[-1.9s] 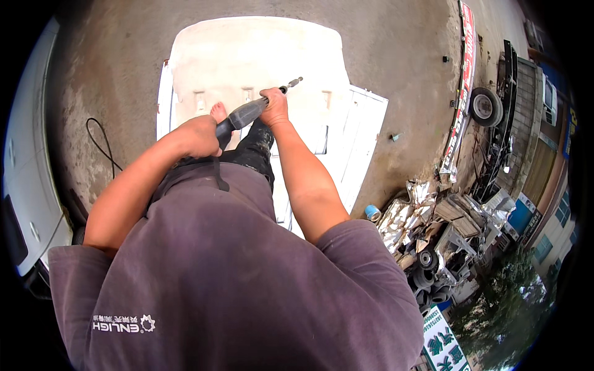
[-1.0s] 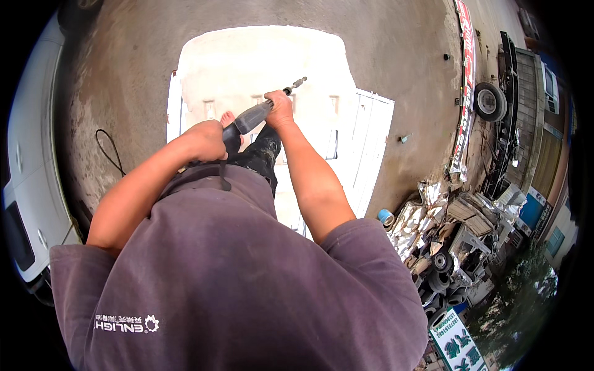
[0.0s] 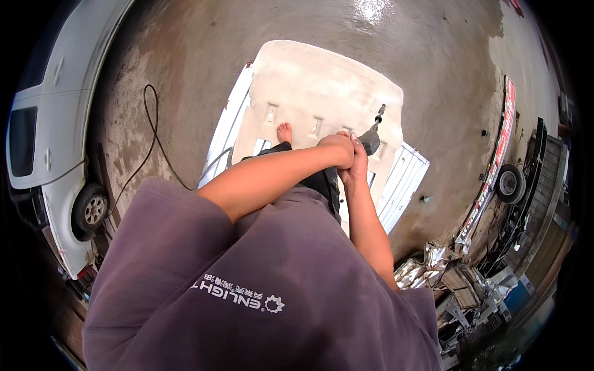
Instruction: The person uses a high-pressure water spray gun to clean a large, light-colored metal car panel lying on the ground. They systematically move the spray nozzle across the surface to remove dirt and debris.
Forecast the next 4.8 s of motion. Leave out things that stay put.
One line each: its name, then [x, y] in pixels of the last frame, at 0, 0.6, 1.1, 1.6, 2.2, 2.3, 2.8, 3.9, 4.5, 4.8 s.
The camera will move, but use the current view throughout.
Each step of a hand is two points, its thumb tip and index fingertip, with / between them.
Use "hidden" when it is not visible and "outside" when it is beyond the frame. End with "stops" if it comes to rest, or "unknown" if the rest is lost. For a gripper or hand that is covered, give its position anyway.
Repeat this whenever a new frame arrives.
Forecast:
black pressure washer spray gun: [369, 141] [399, 151] [463, 187] [421, 178] [427, 201] [436, 207] [412, 193] [427, 197] [430, 190] [393, 167]
long dark rubber hose: [193, 189] [193, 189] [244, 214] [235, 226] [237, 266] [235, 262] [224, 261] [237, 251] [228, 257] [214, 264]
left hand: [344, 161]/[341, 157] [239, 209]/[233, 204] [269, 209]/[273, 204] [263, 209]/[262, 205] [272, 230]/[268, 226] [273, 225]/[269, 221] [263, 227]/[260, 222] [273, 221]/[269, 216] [263, 223]/[261, 220] [250, 227]/[249, 226]
right hand: [354, 136]/[347, 135] [389, 151]/[390, 153] [462, 195]/[459, 195] [417, 195]/[417, 197] [422, 217]/[422, 215] [430, 219]/[429, 221] [409, 210]/[409, 209] [421, 211]/[420, 212] [424, 202]/[424, 204] [393, 186]/[395, 184]

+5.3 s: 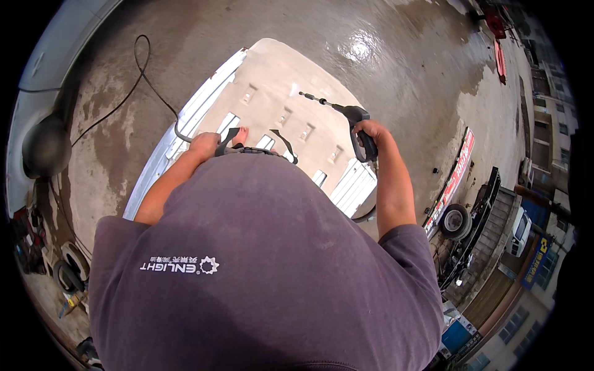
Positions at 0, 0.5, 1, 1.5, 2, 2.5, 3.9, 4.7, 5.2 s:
black pressure washer spray gun: [355, 115] [360, 110] [364, 122] [353, 97] [370, 118] [351, 89] [344, 77] [371, 78] [368, 52]
long dark rubber hose: [181, 136] [183, 132] [183, 134] [180, 133] [178, 131] [176, 123] [171, 113] [196, 105] [209, 90]
left hand: [216, 145]/[216, 145] [220, 144]/[220, 144] [218, 144]/[218, 145] [217, 145]/[217, 145] [216, 143]/[217, 142] [212, 137]/[213, 136] [205, 122]/[206, 122] [235, 115]/[232, 116] [248, 104]/[245, 102]
right hand: [354, 130]/[355, 132] [359, 126]/[360, 127] [361, 136]/[363, 139] [355, 114]/[356, 116] [367, 129]/[369, 134] [355, 106]/[355, 109] [343, 89]/[347, 91] [370, 88]/[372, 92] [372, 64]/[374, 66]

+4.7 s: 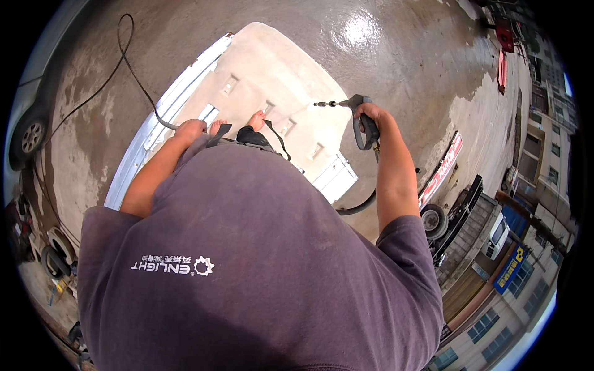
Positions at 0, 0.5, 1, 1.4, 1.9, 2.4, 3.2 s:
black pressure washer spray gun: [359, 103] [362, 71] [366, 74] [346, 37] [349, 46] [359, 52] [374, 58]
long dark rubber hose: [164, 123] [176, 109] [178, 86] [169, 82] [170, 85] [182, 89] [195, 95]
left hand: [204, 135]/[203, 134] [218, 124]/[215, 121] [221, 97]/[220, 96] [207, 92]/[207, 92] [207, 90]/[208, 93] [221, 102]/[220, 102] [234, 110]/[233, 109]
right hand: [356, 114]/[358, 118] [364, 86]/[365, 89] [366, 87]/[369, 90] [348, 51]/[351, 55] [351, 58]/[354, 60] [360, 63]/[363, 66] [374, 71]/[376, 73]

